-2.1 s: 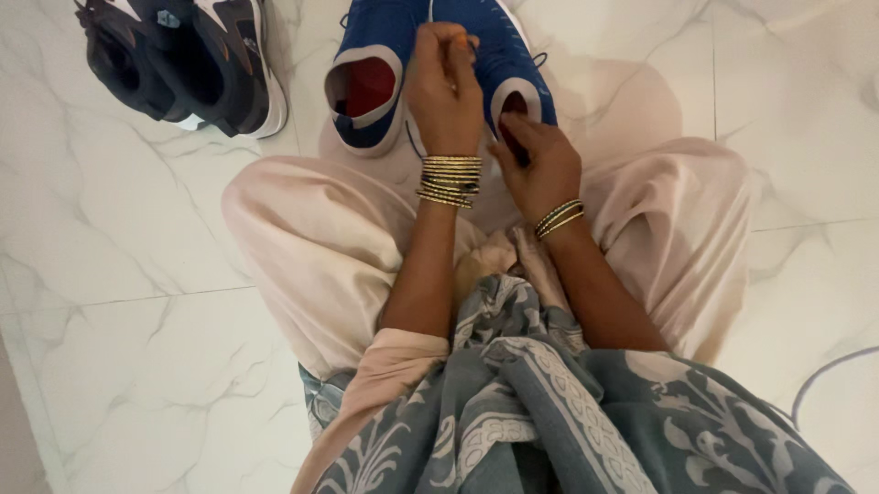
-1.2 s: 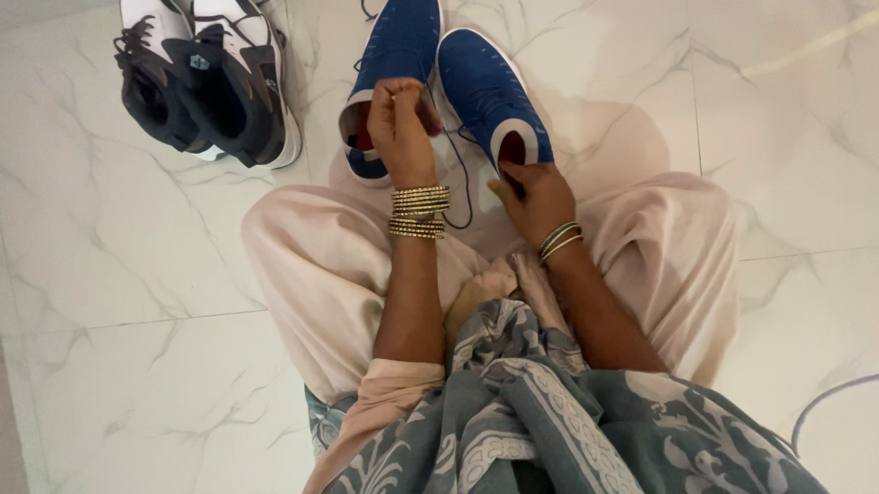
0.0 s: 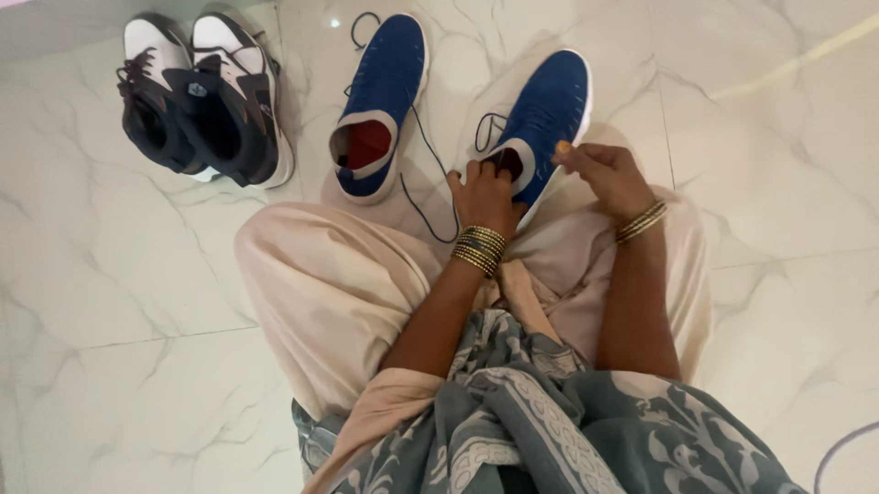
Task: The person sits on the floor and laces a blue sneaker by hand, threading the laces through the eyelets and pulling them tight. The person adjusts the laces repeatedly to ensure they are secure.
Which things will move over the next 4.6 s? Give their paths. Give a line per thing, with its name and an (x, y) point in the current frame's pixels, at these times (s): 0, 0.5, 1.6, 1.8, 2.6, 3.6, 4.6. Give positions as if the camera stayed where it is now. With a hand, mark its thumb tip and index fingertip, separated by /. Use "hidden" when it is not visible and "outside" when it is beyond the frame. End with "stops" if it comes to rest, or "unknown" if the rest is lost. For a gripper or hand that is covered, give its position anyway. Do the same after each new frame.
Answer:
blue sneaker: (541, 134) (542, 138) (502, 156) (514, 128) (519, 120) (543, 149) (511, 192)
dark blue shoelace: (544, 132) (583, 148) (541, 130) (526, 149) (530, 121) (534, 143) (511, 170)
left hand: (523, 206)/(504, 180) (534, 165)/(525, 160) (475, 158)/(475, 151) (470, 130)/(467, 143) (493, 139)/(500, 140) (497, 162)/(508, 161) (488, 186)/(489, 189)
right hand: (570, 144)/(567, 159) (680, 157)/(670, 149) (576, 79)/(572, 69) (553, 128)/(546, 120) (526, 139)/(526, 125) (527, 147)/(529, 136) (507, 167)/(512, 158)

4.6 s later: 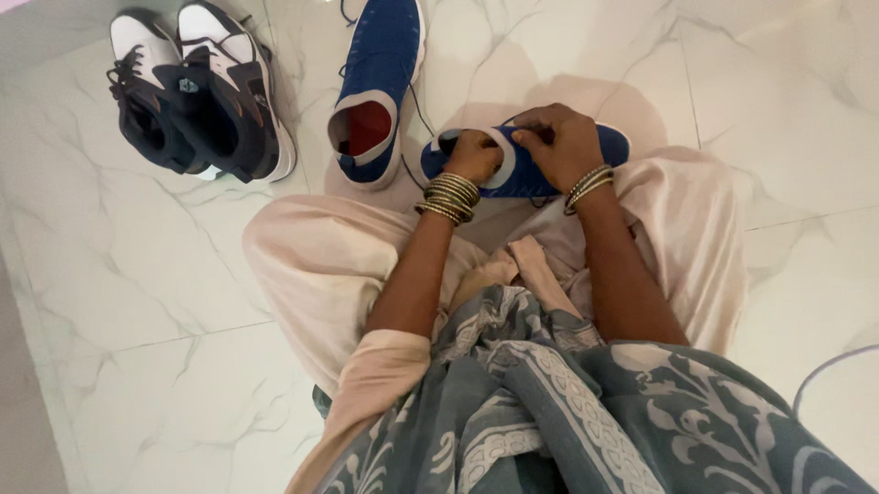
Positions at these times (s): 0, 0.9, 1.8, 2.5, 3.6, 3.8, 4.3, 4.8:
blue sneaker: (525, 159) (511, 147) (515, 138) (516, 130) (520, 146) (518, 147) stops
dark blue shoelace: (522, 134) (517, 134) (490, 127) (520, 119) (523, 137) stops
left hand: (500, 154)/(502, 158) (486, 144)/(486, 146) (406, 133)/(405, 129) (467, 147)/(471, 142) (478, 169)/(485, 157) (482, 170)/(484, 166) (478, 179)/(489, 162) (479, 176)/(482, 174)
right hand: (518, 132)/(523, 121) (485, 188)/(510, 167) (503, 155)/(520, 158) (511, 140)/(515, 141) (519, 174)/(525, 165) stops

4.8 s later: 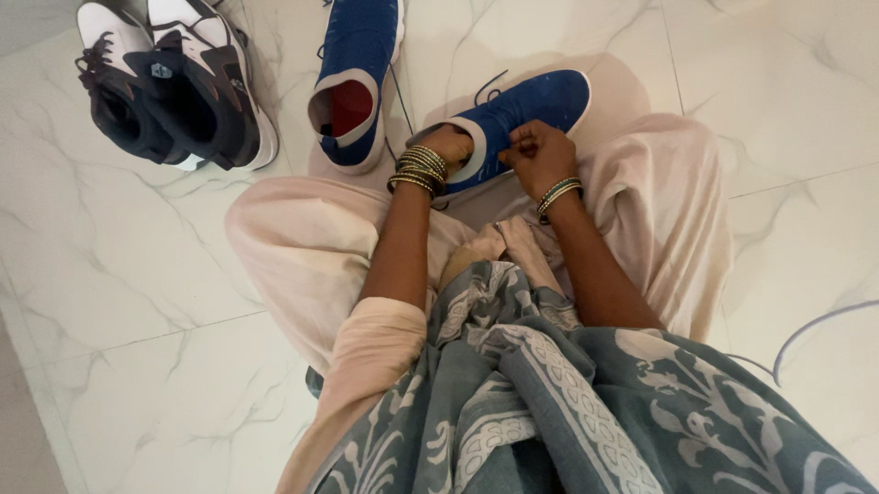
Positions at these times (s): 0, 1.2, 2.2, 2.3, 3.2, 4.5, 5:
blue sneaker: (503, 129) (487, 117) (461, 83) (443, 79) (483, 78) stops
dark blue shoelace: (505, 118) (503, 109) (498, 93) (482, 92) (513, 61) stops
left hand: (465, 155)/(468, 153) (464, 134)/(461, 130) (476, 137)/(465, 104) (488, 132)/(480, 99) (475, 123)/(468, 124) (479, 81)/(484, 114) (425, 38)/(444, 43)
right hand: (505, 154)/(514, 142) (516, 134)/(518, 133) (538, 87)/(537, 70) (500, 97)/(498, 80) (573, 17)/(569, 7) (583, 16)/(577, 8) (620, 24)/(614, 14)

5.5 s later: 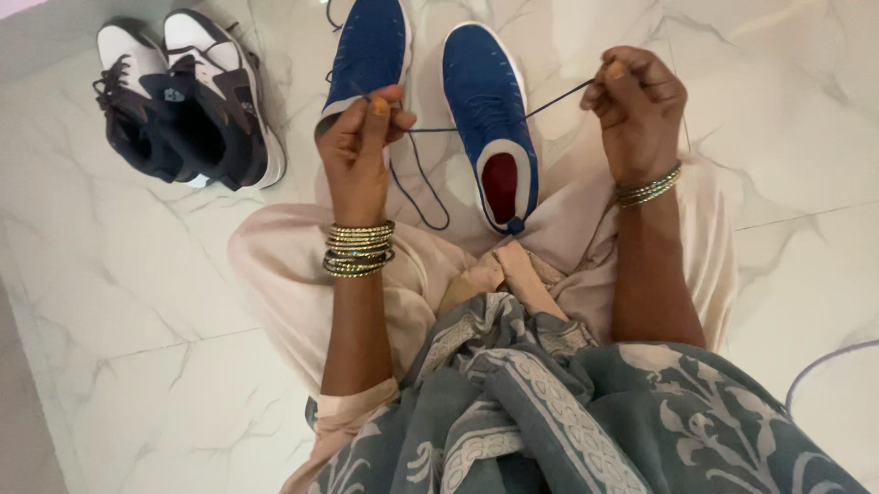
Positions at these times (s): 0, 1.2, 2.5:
dark blue shoelace: (489, 118) (473, 130) (479, 119)
left hand: (382, 104)/(400, 95) (479, 129)/(482, 128) (476, 118)/(474, 112)
right hand: (609, 72)/(603, 59) (461, 216)/(451, 201) (483, 137)/(492, 126)

